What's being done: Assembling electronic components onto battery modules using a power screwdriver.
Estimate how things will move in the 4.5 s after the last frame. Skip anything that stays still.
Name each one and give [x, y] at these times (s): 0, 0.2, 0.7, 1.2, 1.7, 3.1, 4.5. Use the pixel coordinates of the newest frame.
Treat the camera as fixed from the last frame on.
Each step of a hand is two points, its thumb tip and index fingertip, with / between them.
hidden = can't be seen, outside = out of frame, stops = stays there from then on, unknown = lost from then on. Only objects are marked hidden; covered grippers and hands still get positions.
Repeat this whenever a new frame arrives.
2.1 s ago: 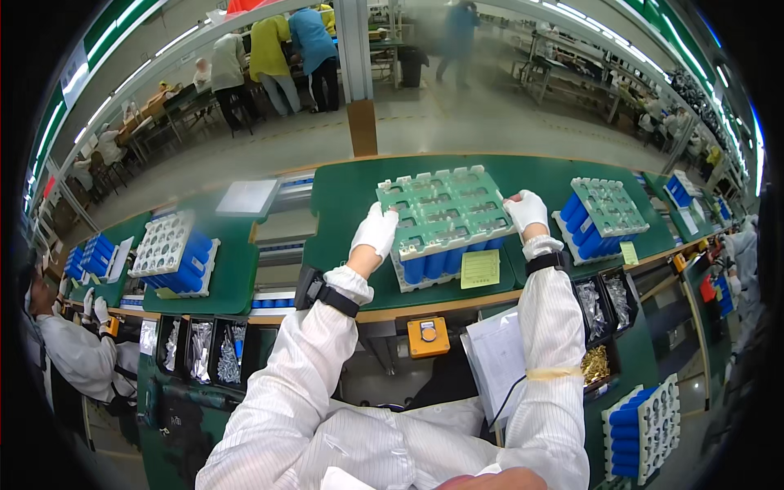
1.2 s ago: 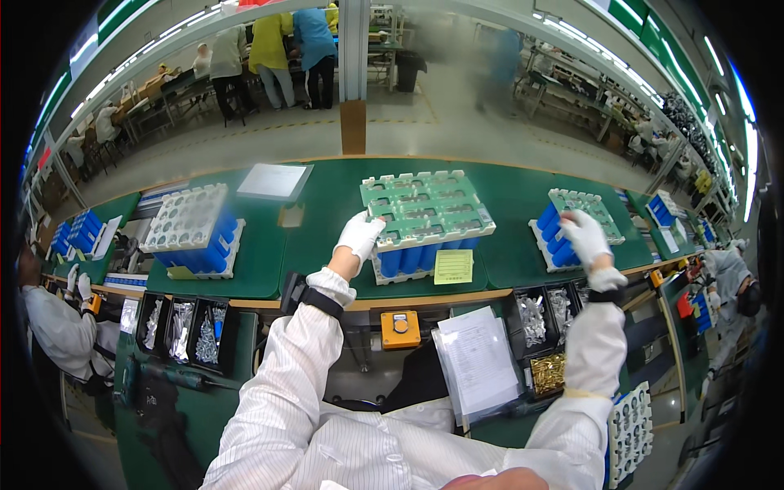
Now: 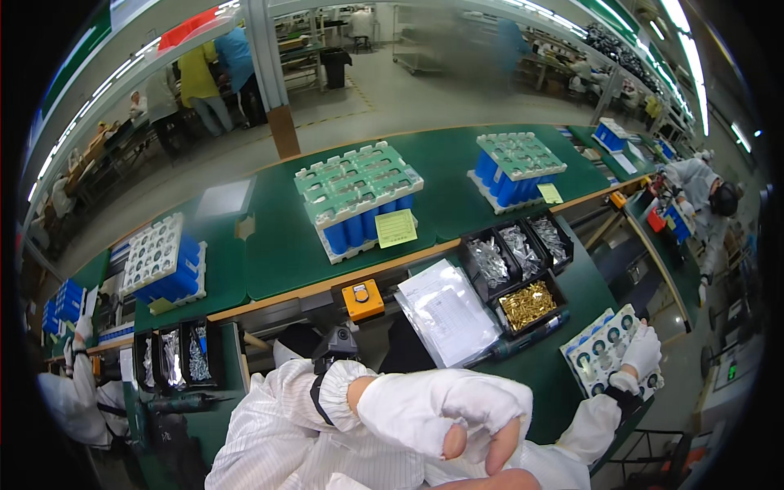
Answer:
blue battery module with white frame: [609, 358] [594, 371] [586, 394] [577, 387] [557, 423] [569, 400] [550, 406]
green perforated circuit board: hidden hidden [621, 432] [621, 432] [621, 432] [621, 432] [589, 387]
left hand: [448, 447]/[481, 472] [395, 467]/[461, 486] [474, 470]/[470, 474] [491, 378]/[490, 398] [509, 387]/[517, 392] [534, 380]/[528, 381] [555, 366]/[562, 343]
right hand: [644, 320]/[645, 334] [632, 342]/[632, 355] [572, 389]/[582, 385] [629, 358]/[629, 366] [560, 427]/[581, 442] [595, 454]/[597, 456] [561, 425]/[567, 411]

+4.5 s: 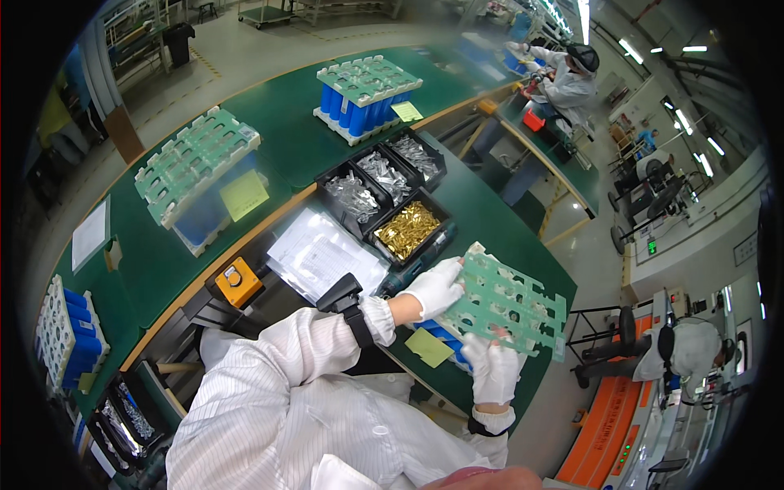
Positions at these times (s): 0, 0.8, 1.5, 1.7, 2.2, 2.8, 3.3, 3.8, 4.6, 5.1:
green perforated circuit board: [506, 303] [493, 310] [487, 308] [488, 309] [485, 305] [470, 320] stops
silver metal tabs: hidden hidden hidden hidden hidden hidden hidden hidden [435, 219] [447, 235]
left hand: [462, 287]/[461, 261] [456, 277]/[451, 273] [451, 281]/[446, 285] [453, 283]/[447, 285] [451, 288]/[450, 286] [418, 234]/[413, 223] [389, 186]/[388, 185] [389, 183]/[387, 185] [436, 222]/[438, 223] [447, 237]/[452, 249]
right hand: [491, 345]/[491, 328] [536, 349]/[550, 333] [528, 343]/[545, 330] [529, 343]/[542, 331] [522, 332]/[522, 326] [498, 248]/[492, 237] [411, 253]/[417, 258] [411, 253]/[413, 258] [452, 228]/[450, 215] [478, 245]/[474, 235]

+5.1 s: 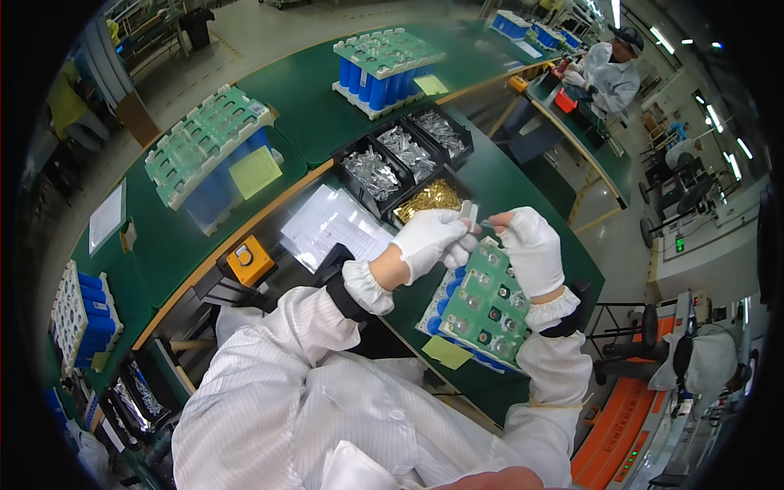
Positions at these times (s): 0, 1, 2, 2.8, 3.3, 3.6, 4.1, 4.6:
silver metal tabs: [469, 217] [462, 258] hidden hidden hidden hidden hidden hidden
silver metal tab: hidden hidden hidden hidden hidden [466, 228] [458, 322] hidden
left hand: [469, 220]/[474, 233] [456, 263]/[457, 268] [457, 272]/[457, 267] [402, 150]/[402, 148] [397, 139]/[395, 138] [462, 231]/[452, 225] [435, 268]/[438, 263] [426, 222]/[438, 213]
right hand: [502, 230]/[498, 219] [490, 265]/[489, 260] [478, 285]/[476, 283] [474, 257]/[478, 258] [478, 250]/[480, 252] [484, 252]/[485, 242] [468, 316]/[465, 312] [459, 294]/[460, 291]

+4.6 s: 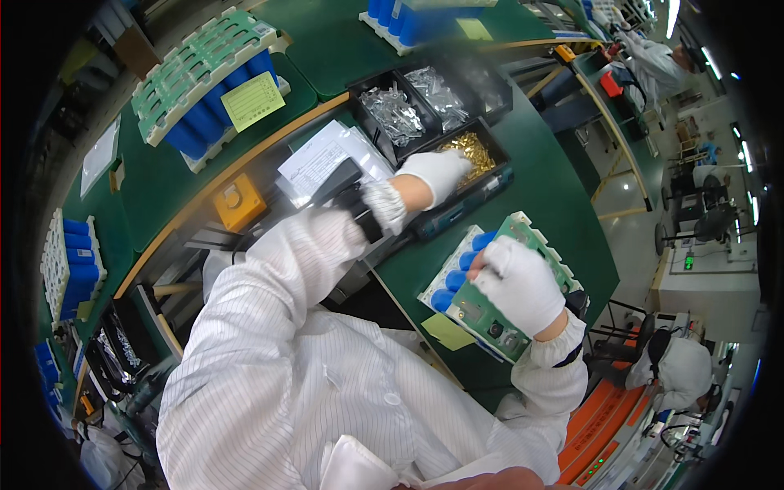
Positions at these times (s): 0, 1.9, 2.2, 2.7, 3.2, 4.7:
left hand: [447, 178]/[463, 170] [480, 206]/[483, 208] [487, 218]/[486, 219] [481, 218]/[480, 217] [481, 218]/[481, 219] [486, 224]/[483, 233]
right hand: [477, 275]/[479, 271] [517, 227]/[522, 226] [513, 217]/[525, 224] [528, 227]/[526, 222] [522, 228]/[525, 224] [508, 251]/[517, 244]

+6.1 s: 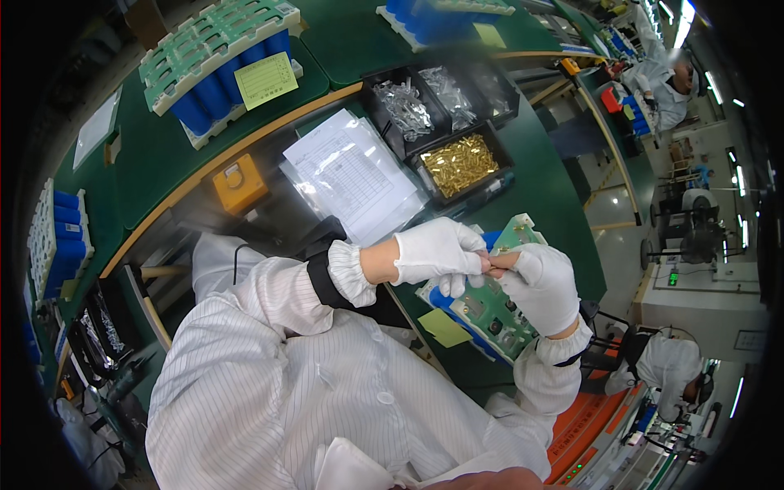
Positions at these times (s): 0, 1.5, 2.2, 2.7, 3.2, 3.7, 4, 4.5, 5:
teal power screwdriver: [473, 200] [615, 221] [646, 204] [645, 220] [643, 221] [626, 216] [634, 226] [643, 240] [628, 239]
left hand: [484, 265]/[485, 271] [498, 280]/[502, 242] [484, 275]/[485, 270] [483, 273]/[484, 270] stops
right hand: [496, 273]/[498, 264] [631, 236]/[598, 198] [646, 214]/[625, 185] [650, 233]/[629, 197] [648, 238]/[624, 198] [613, 252]/[587, 205] [633, 251]/[605, 205] [646, 269]/[611, 213] [610, 284]/[566, 232]

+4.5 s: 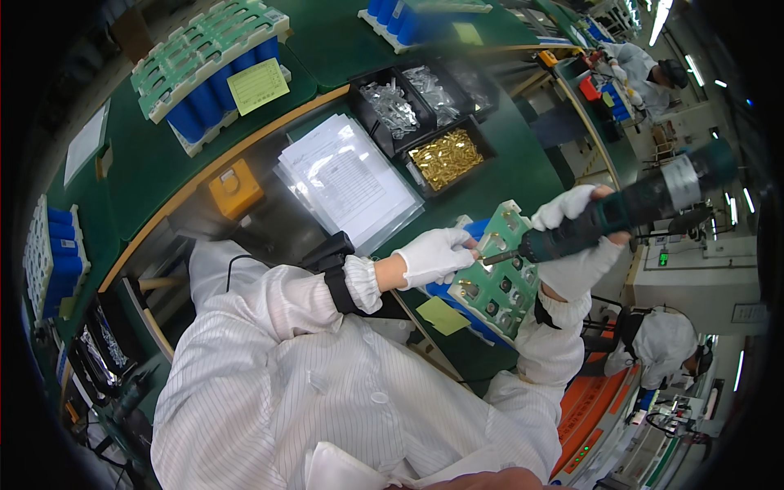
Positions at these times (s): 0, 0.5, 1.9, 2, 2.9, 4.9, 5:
teal power screwdriver: [622, 209] [607, 208] [470, 215] stops
left hand: [474, 257]/[474, 253] [474, 256]/[473, 251] [464, 280]/[459, 271] [466, 285]/[461, 275] [456, 279]/[461, 270] [386, 118]/[391, 108] [386, 115]/[392, 107]
right hand: [629, 238]/[592, 191] [596, 251]/[551, 209] [504, 231]/[505, 229] [505, 232]/[505, 230] [513, 213]/[513, 211] [474, 186]/[484, 193] [473, 186]/[484, 192]

